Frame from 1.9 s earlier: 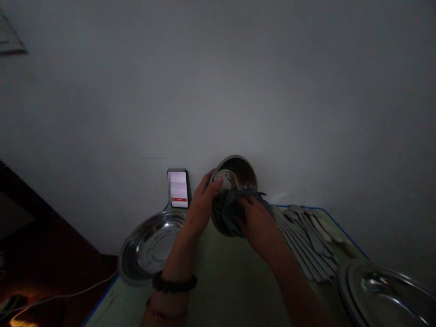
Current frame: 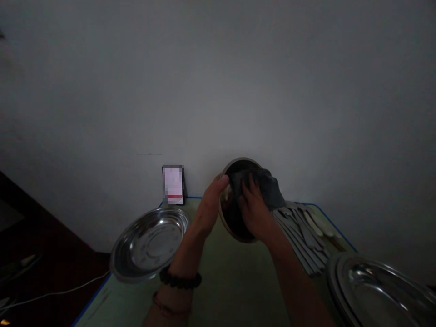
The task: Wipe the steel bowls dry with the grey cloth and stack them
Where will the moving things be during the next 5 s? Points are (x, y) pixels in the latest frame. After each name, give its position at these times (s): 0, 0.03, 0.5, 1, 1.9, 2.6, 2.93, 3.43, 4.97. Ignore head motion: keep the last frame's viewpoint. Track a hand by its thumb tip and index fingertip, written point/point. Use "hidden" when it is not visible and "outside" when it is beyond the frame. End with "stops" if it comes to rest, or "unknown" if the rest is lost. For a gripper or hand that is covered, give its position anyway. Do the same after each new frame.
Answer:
round steel bowl: (244, 200) (245, 200) (231, 187) (234, 194) (233, 192) (230, 190) (225, 184) (229, 186) (227, 195)
grey cloth: (259, 188) (258, 188) (219, 196) (255, 190) (230, 206) (223, 216) (220, 211) (221, 214) (242, 201)
left hand: (227, 175)/(234, 172) (228, 175)/(236, 173) (205, 171)/(212, 176) (217, 174)/(226, 172) (215, 173)/(222, 175) (210, 173)/(218, 175) (205, 172)/(212, 167) (210, 174)/(214, 170) (215, 177)/(217, 170)
right hand: (241, 196)/(239, 180) (241, 194)/(238, 179) (218, 211)/(201, 200) (243, 206)/(236, 188) (230, 216)/(224, 214) (219, 210)/(209, 206) (218, 215)/(208, 222) (216, 207)/(205, 212) (227, 214)/(221, 204)

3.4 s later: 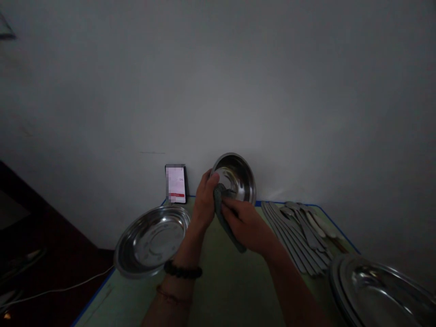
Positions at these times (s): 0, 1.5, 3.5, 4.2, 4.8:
round steel bowl: (233, 185) (231, 195) hidden (249, 199) (235, 199)
grey cloth: (225, 213) (245, 201) (259, 188) (239, 191) (253, 192)
right hand: (220, 206)/(209, 211) (230, 213)/(224, 204) (244, 202)/(236, 191) (229, 202)/(229, 179) (239, 205)/(239, 186)

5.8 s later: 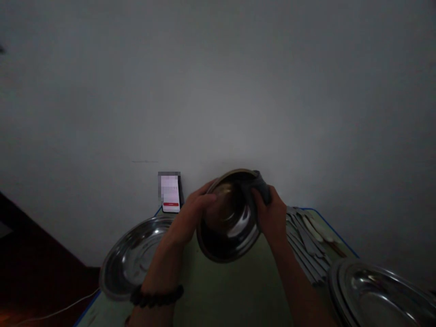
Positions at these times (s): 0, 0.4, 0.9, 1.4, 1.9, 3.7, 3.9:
round steel bowl: (230, 215) (228, 202) (226, 221) (228, 211) (231, 216) (233, 218) (235, 216)
grey cloth: (259, 189) (254, 205) (247, 195) (237, 195) (237, 198) (255, 222) (257, 217)
left hand: (217, 199)/(229, 183) (210, 197)/(212, 187) (223, 217)/(227, 203) (230, 209)/(228, 188) (226, 210)/(233, 194) (217, 217)/(217, 210) (215, 218)/(217, 218)
right hand: (253, 189)/(254, 191) (252, 193)/(253, 202) (251, 197)/(247, 193) (249, 203)/(240, 197) (248, 205)/(240, 200) (260, 214)/(258, 213) (259, 213)/(257, 212)

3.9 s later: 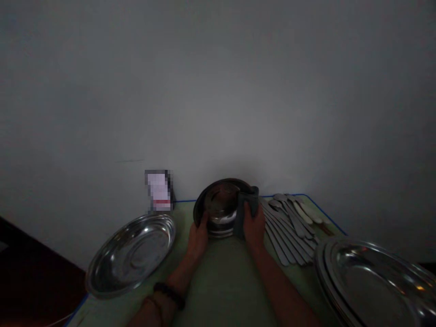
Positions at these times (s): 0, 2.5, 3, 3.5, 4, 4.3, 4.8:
round steel bowl: (224, 208) (225, 196) (222, 206) (221, 200) (221, 199) (221, 198) (219, 194)
left hand: (205, 212)/(208, 212) (209, 209)/(217, 214) (205, 215)/(207, 216) (210, 215)/(213, 224) (214, 217)/(213, 231) (217, 218)/(220, 233) (220, 220)/(216, 233)
right hand: (247, 203)/(247, 202) (235, 204)/(237, 206) (238, 204)/(241, 203) (243, 202)/(242, 199) (238, 205)/(244, 201) (233, 206)/(241, 204) (234, 205)/(239, 202)

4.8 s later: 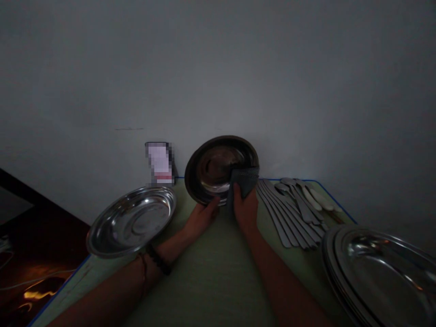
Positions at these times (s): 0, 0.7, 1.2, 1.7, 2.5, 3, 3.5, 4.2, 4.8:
round steel bowl: (221, 171) (221, 167) (226, 173) (230, 182) (222, 179) (209, 171) (209, 172) (211, 174) (217, 175)
grey cloth: (242, 183) (242, 183) (249, 184) (252, 184) (245, 183) (233, 179) (226, 179) (232, 179) (231, 186)
left hand: (221, 197)/(216, 209) (220, 197)/(218, 214) (219, 198)/(217, 199) (221, 198)/(222, 206) (223, 205)/(219, 221) (216, 200)/(216, 208) stops
right hand: (237, 183)/(243, 181) (238, 182)/(237, 186) (240, 183)/(247, 182) (241, 185)/(246, 184) (249, 188)/(247, 182) (245, 185)/(241, 179) (232, 195)/(223, 187) (234, 189)/(232, 178) (224, 194)/(217, 191)

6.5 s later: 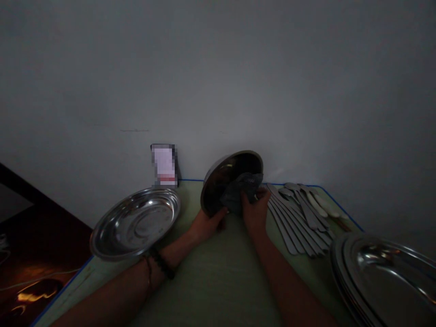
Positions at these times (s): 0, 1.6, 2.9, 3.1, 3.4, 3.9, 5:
grey cloth: (241, 191) (252, 190) (259, 189) (248, 188) (248, 186) (246, 190) (249, 186)
left hand: (227, 208)/(223, 223) (228, 203)/(227, 206) (218, 195)/(219, 211) (221, 197)/(221, 211) (225, 199)/(221, 211) (231, 204)/(231, 224) (228, 205)/(224, 228)
right hand: (243, 190)/(256, 190) (253, 186)/(252, 187) (252, 186)/(252, 187) (240, 187)/(242, 188) (242, 186)/(242, 188) (243, 187)/(240, 189) (247, 184)/(245, 185)

